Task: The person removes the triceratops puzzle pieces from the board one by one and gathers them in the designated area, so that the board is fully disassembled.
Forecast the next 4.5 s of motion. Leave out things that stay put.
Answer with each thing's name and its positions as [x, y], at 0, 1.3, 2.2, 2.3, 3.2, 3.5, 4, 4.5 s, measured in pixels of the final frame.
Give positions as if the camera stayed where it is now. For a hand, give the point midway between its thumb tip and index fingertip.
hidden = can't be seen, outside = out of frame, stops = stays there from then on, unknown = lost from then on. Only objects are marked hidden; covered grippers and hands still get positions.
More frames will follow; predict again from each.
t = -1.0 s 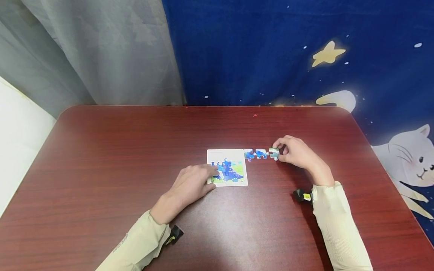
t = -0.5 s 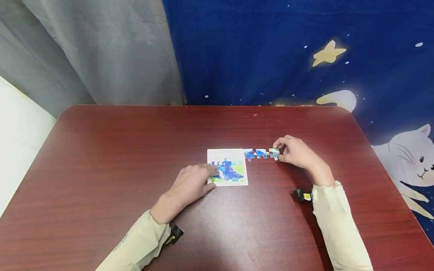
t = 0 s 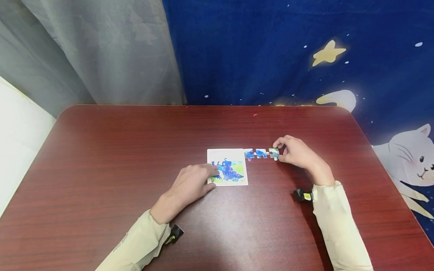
left hand: [214, 180] [214, 180] [210, 169] [209, 166] unknown
right hand: [275, 153] [218, 163] stops

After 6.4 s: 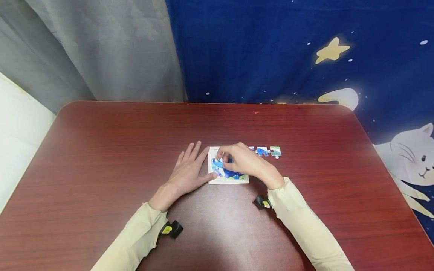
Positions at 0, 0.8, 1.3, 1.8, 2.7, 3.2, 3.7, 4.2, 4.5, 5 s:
light blue puzzle piece with white horn: [218, 164] [218, 163] [221, 157] [246, 152] [253, 158] [253, 164] stops
right hand: [217, 162] [217, 163] [222, 156] [246, 153] [255, 158] [255, 162] stops

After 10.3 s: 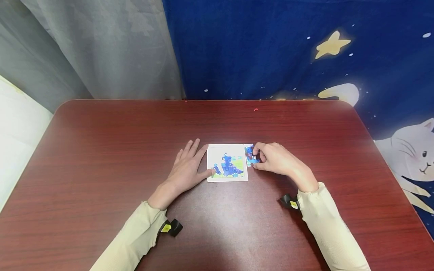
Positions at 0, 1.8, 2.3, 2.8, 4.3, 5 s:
right hand: [251, 161] [226, 162] stops

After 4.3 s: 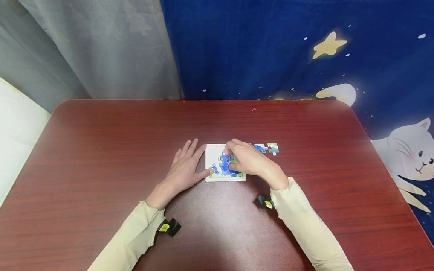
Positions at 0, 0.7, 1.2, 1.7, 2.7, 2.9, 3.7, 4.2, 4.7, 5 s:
dark blue puzzle piece: [225, 160] [226, 160] [247, 152] [262, 153] [263, 161] stops
right hand: [224, 162] [226, 160] [248, 152] [264, 155] stops

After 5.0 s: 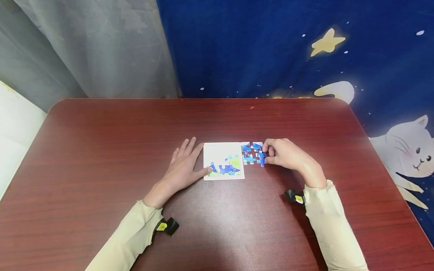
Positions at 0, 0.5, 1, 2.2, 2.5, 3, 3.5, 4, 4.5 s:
right hand: [261, 157] [261, 157] [250, 158] [233, 162] [233, 163] [234, 163] [234, 161] [233, 160] [237, 157]

